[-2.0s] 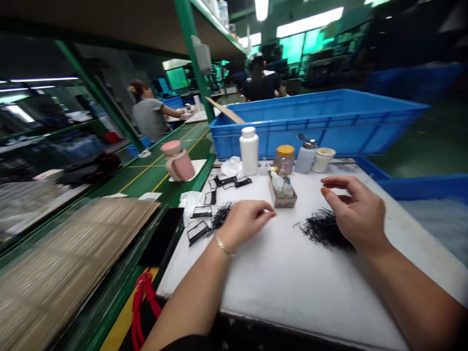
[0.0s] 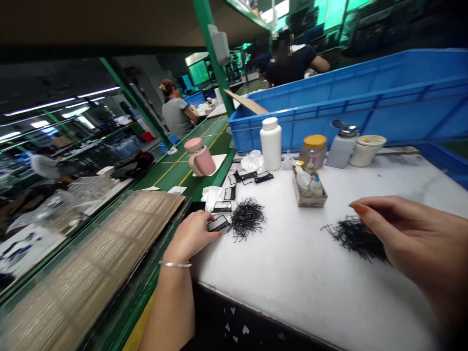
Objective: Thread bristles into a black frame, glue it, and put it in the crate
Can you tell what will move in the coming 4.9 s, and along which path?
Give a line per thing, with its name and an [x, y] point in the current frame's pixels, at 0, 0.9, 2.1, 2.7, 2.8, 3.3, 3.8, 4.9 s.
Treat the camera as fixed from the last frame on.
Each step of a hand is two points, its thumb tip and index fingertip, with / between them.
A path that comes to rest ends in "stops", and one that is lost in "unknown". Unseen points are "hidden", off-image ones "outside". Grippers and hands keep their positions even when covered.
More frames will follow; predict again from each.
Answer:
black rectangular plastic frame: [218, 224] [373, 191] [320, 216] [319, 216] [318, 216] [319, 214] [318, 212] [316, 211]
left hand: [217, 232]/[213, 222] [322, 225]/[323, 226] [325, 211]/[320, 209] [323, 215]/[319, 215] [323, 214]/[318, 213] [325, 211]/[315, 207] [324, 214]/[324, 213] [320, 211]/[322, 211]

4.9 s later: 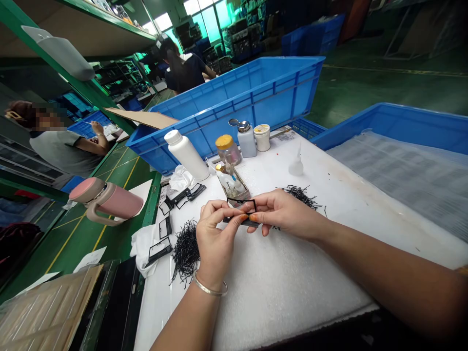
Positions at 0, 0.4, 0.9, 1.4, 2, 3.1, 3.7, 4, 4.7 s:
left hand: [242, 213]/[243, 213] [242, 213]/[243, 212] [241, 210]/[232, 203] [237, 209]/[229, 203] [240, 209]/[232, 204] [239, 210]/[233, 203] [182, 216]/[185, 215] [187, 224]/[190, 224] [230, 214]/[226, 214]
right hand: [247, 217]/[239, 215] [247, 218]/[236, 215] [249, 217]/[236, 212] [248, 212]/[237, 208] [251, 212]/[237, 207] [246, 210]/[244, 208] [246, 212]/[248, 208] [246, 213]/[247, 207] [247, 205]/[243, 187]

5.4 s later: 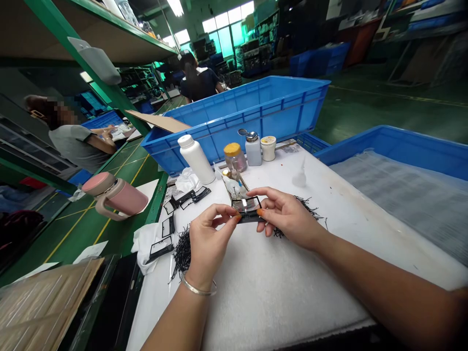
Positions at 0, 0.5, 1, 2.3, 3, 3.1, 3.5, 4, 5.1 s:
right hand: [257, 211]/[247, 196] [256, 214]/[247, 198] [256, 216]/[247, 199] [255, 221]/[251, 202] [252, 217]/[249, 216] [252, 217]/[250, 216] [253, 217]/[250, 215] [253, 210]/[249, 212] [260, 198]/[262, 215]

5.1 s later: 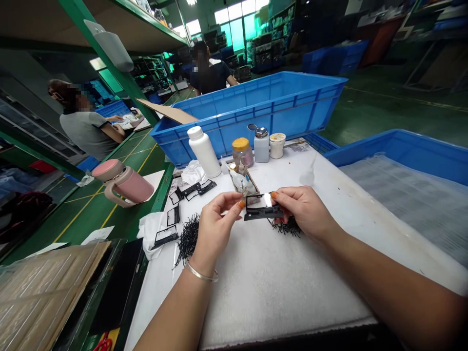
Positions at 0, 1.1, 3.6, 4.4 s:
black rectangular plastic frame: [263, 206] [257, 201] [248, 200] [253, 202]
translucent glue squeeze bottle: [308, 176] [308, 176] [291, 203] [277, 210]
left hand: [247, 205]/[245, 201] [259, 209]/[257, 206] [250, 208]/[255, 210] [255, 211]/[259, 213]
right hand: [269, 193]/[269, 210] [268, 201]/[276, 213] [291, 202]/[291, 193] [277, 217]/[276, 203]

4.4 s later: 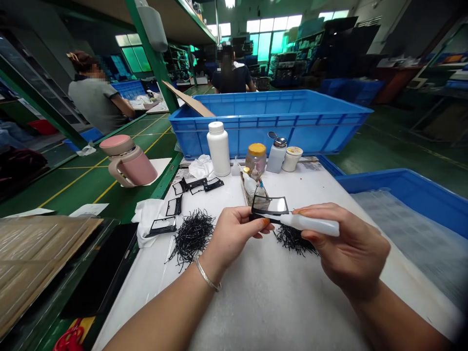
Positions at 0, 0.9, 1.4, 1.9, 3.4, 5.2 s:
translucent glue squeeze bottle: [310, 224] [312, 224] [335, 222] [330, 223] [327, 225] hidden
right hand: [298, 231]/[303, 217] [300, 228]/[304, 215] [323, 224]/[324, 213] [318, 227]/[320, 215] [312, 229]/[317, 215] unknown

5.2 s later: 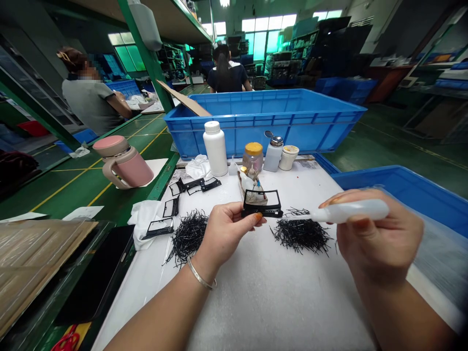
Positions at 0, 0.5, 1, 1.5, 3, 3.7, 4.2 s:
black rectangular plastic frame: [262, 204] [261, 201] [229, 182] [234, 183] [263, 203] [262, 204] [231, 183]
translucent glue squeeze bottle: hidden [330, 186] [313, 199] [313, 199] hidden hidden hidden
thin metal rod: hidden hidden hidden hidden [296, 199] [301, 199] [288, 187]
left hand: [263, 215]/[265, 217] [263, 213]/[264, 212] [233, 191]/[233, 193] [234, 194]/[236, 195] [264, 215]/[265, 219] [263, 215]/[264, 218] [235, 193]/[234, 194]

